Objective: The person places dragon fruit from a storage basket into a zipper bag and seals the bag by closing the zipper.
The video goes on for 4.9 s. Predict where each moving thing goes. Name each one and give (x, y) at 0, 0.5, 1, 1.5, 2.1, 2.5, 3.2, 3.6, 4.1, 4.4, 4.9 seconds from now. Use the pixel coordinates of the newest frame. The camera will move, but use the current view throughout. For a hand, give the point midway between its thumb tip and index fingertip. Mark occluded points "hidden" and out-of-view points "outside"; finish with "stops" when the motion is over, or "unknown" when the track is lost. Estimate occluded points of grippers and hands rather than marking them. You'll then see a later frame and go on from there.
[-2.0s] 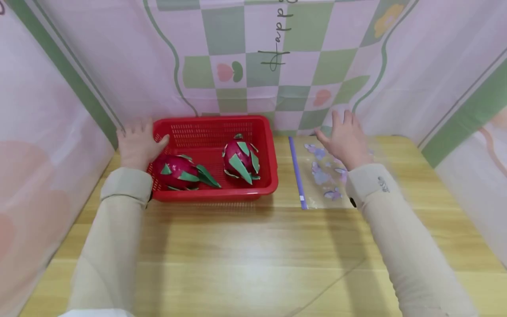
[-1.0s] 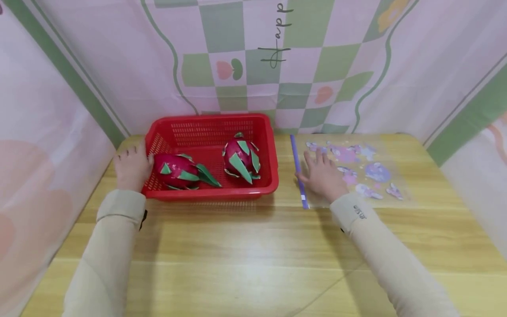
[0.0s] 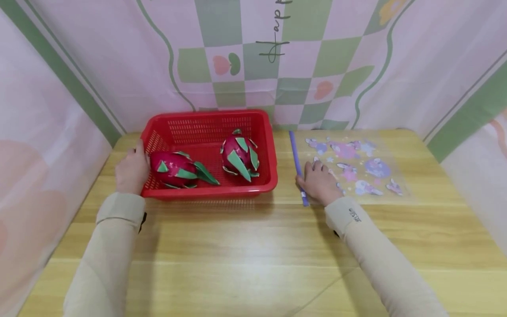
right hand: (314, 169) (314, 175) (318, 165) (320, 162) (324, 156) (325, 153) (328, 159) (334, 157) stops

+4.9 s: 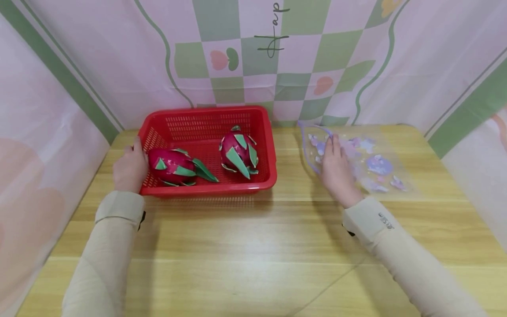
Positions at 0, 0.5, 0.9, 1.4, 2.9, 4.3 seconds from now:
left hand: (151, 144) (151, 143) (152, 143) (152, 142) (258, 144) (255, 148)

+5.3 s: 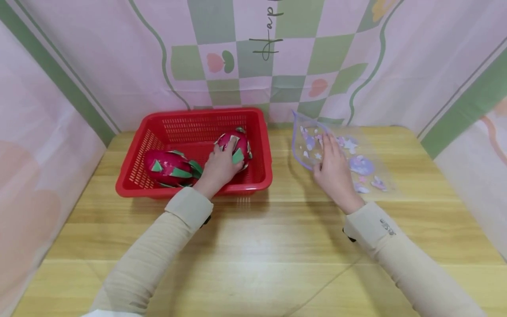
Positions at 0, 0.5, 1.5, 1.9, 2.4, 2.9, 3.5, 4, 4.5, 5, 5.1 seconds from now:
plump dragon fruit: (233, 151) (233, 151) (233, 150) (232, 150) (228, 147) (227, 132) (245, 123) (270, 127) (285, 138) (293, 138) (295, 139)
left hand: (249, 150) (248, 150) (250, 150) (248, 147) (243, 144) (239, 133) (253, 129) (276, 133) (292, 142) (302, 144) (303, 145)

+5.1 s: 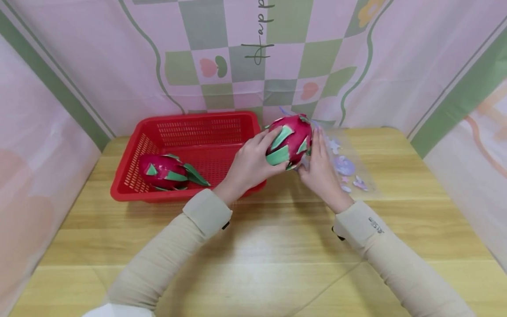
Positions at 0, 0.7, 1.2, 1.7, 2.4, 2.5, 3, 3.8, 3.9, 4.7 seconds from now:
clear printed zipper bag with purple zip: (331, 156) (333, 155) (333, 154) (334, 151) (336, 138) (333, 139) (331, 140) (326, 146) (326, 147) (328, 156)
left hand: (295, 146) (296, 152) (299, 155) (299, 149) (294, 138) (293, 135) (291, 133) (292, 136) (293, 137) (299, 144)
right hand: (319, 146) (319, 145) (320, 147) (316, 145) (305, 152) (303, 154) (302, 166) (315, 161) stops

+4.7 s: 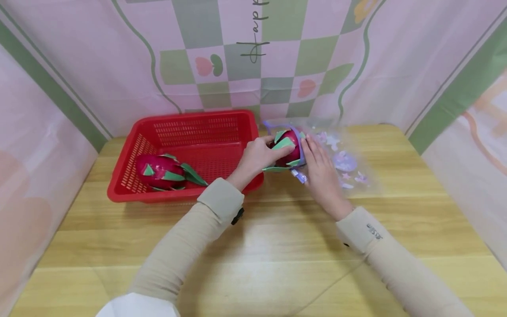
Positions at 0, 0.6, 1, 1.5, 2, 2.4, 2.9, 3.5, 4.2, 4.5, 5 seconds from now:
plump dragon fruit: (288, 148) (289, 152) (292, 155) (291, 154) (292, 154) (291, 154) (292, 154) (294, 152) (305, 151) stops

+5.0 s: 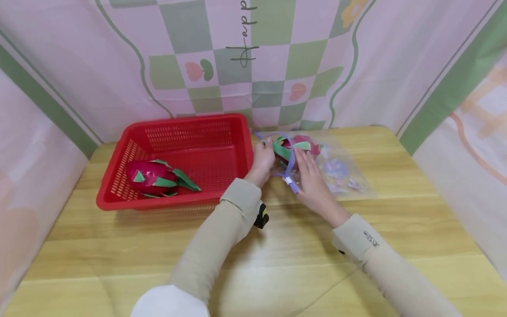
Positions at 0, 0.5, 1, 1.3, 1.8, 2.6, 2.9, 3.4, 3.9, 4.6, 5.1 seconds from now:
plump dragon fruit: (299, 151) (298, 151) (299, 150) (301, 150) (302, 146) (303, 144) (306, 144) stops
left hand: (282, 139) (281, 141) (290, 140) (290, 141) (290, 139) (279, 141) (292, 150) (294, 146) (289, 140) (264, 135) (215, 141)

